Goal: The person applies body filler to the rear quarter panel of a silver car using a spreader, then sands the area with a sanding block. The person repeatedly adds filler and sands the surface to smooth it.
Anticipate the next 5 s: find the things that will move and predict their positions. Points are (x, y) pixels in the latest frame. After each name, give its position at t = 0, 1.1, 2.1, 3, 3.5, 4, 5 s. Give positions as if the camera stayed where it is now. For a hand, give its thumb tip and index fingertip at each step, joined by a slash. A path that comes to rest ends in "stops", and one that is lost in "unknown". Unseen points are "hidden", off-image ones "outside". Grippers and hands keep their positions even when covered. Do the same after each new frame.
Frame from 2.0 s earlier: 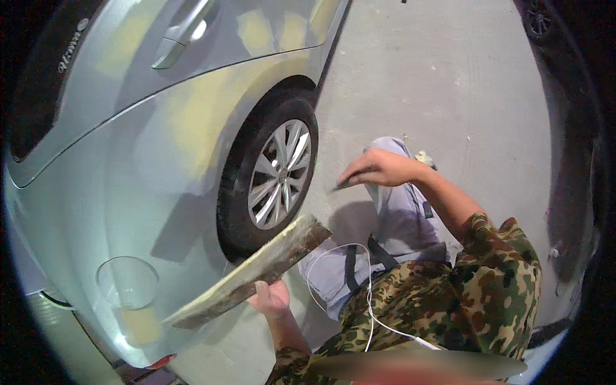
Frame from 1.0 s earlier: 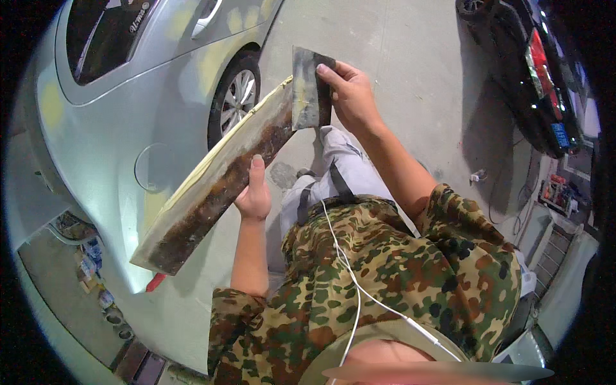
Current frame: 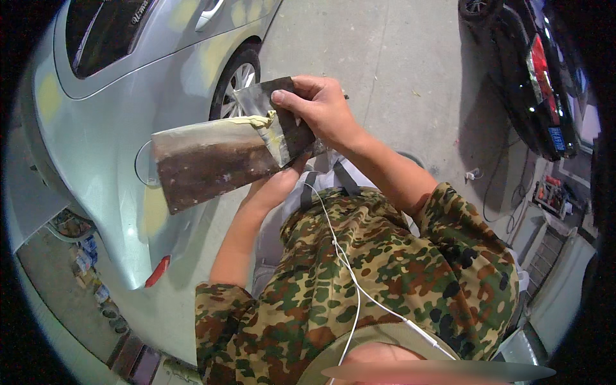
long rusty metal filler spreader: (223, 160) (255, 99) (235, 97) stops
small dark metal scraper: (275, 119) (387, 144) (382, 176) (477, 122) (549, 114) (490, 80) (532, 84)
metal scraper loaded with yellow filler: (381, 88) (381, 88) (345, 101) (431, 70) (403, 30) (396, 29) (520, 10)
left hand: (305, 158)/(305, 145) (260, 104)/(257, 100) (334, 119)/(317, 128) (398, 84)/(401, 74) (435, 61)/(438, 65) (429, 48)/(432, 55) (528, 20)/(523, 24)
right hand: (273, 98)/(276, 102) (394, 138)/(392, 139) (391, 174)/(389, 174) (492, 143)/(488, 128) (551, 142)/(551, 97) (481, 122)/(494, 77) (540, 72)/(529, 60)

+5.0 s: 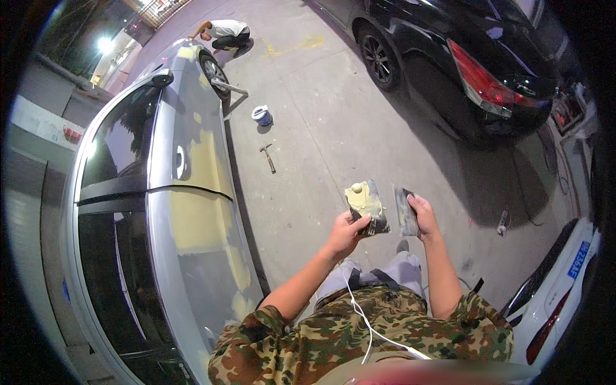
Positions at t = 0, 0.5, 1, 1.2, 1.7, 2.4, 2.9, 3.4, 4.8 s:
small dark metal scraper: (406, 211) (417, 202) (357, 240) (332, 265) (322, 352) (344, 291) (316, 304) (319, 290) outside
metal scraper loaded with yellow filler: (366, 207) (382, 189) (312, 335) (311, 364) outside (332, 365) (307, 351) outside hidden
left hand: (368, 216)/(372, 209) (380, 211)/(383, 204) (321, 313)/(314, 305) (322, 336)/(320, 331) (331, 361)/(342, 355) (324, 335)/(314, 328) (320, 324)/(325, 322) (326, 379)/(321, 376) unknown
right hand: (406, 198)/(398, 198) (407, 198)/(405, 200) (343, 233)/(346, 235) (322, 263)/(328, 260) (331, 342)/(321, 347) (336, 301)/(333, 300) (335, 296)/(322, 294) (307, 294)/(310, 292) outside

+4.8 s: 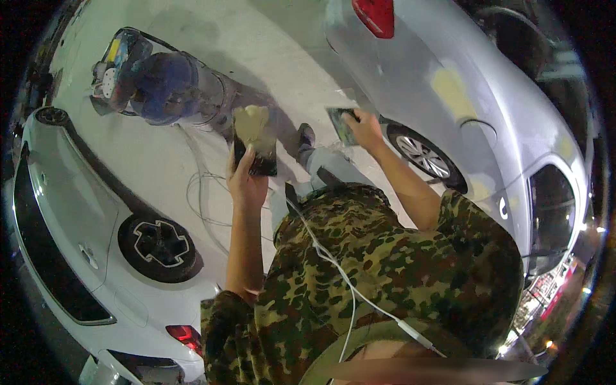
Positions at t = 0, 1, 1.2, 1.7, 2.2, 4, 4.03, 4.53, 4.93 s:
small dark metal scraper: (344, 125) outside (363, 8) (370, 114) (367, 153) (323, 165) (323, 164) (344, 187) (322, 174)
metal scraper loaded with yellow filler: (255, 140) outside outside outside outside (438, 208) (434, 209) (489, 230) (468, 243)
left hand: (248, 150)/(246, 129) outside outside outside outside (426, 203)/(440, 204) (422, 204)/(438, 203) (489, 222)/(486, 226) (459, 229)/(472, 242)
right hand: (343, 115)/(346, 115) outside (372, 8)/(369, 4) (382, 117)/(379, 110) (378, 162)/(378, 156) (324, 171)/(328, 171) (323, 170)/(328, 170) (344, 189)/(348, 190) (322, 179)/(326, 179)

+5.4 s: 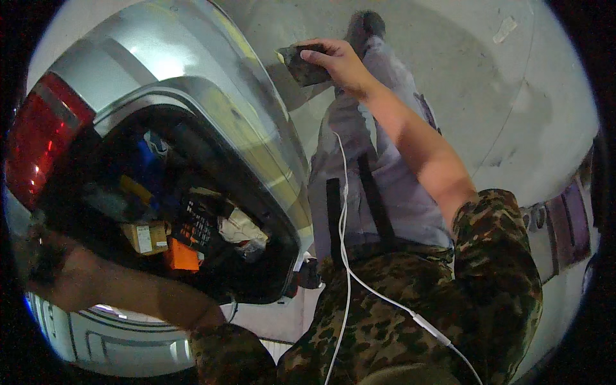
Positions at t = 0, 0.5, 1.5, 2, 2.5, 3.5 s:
small dark metal scraper: (303, 64) (334, 87) (275, 31) (181, 63) (151, 95) (142, 112)
metal scraper loaded with yellow filler: (37, 252) (174, 222) (153, 126) (131, 177) (120, 161) (119, 162)
left hand: (30, 266)/(21, 245) (170, 242)/(160, 228) (154, 137)/(136, 125) (132, 185)/(127, 178) (131, 169)/(109, 173) (137, 165)/(107, 170)
right hand: (302, 55)/(292, 48) (336, 77)/(327, 68) (272, 24)/(263, 20) (184, 64)/(180, 60) (154, 92)/(146, 81) (145, 111)/(135, 105)

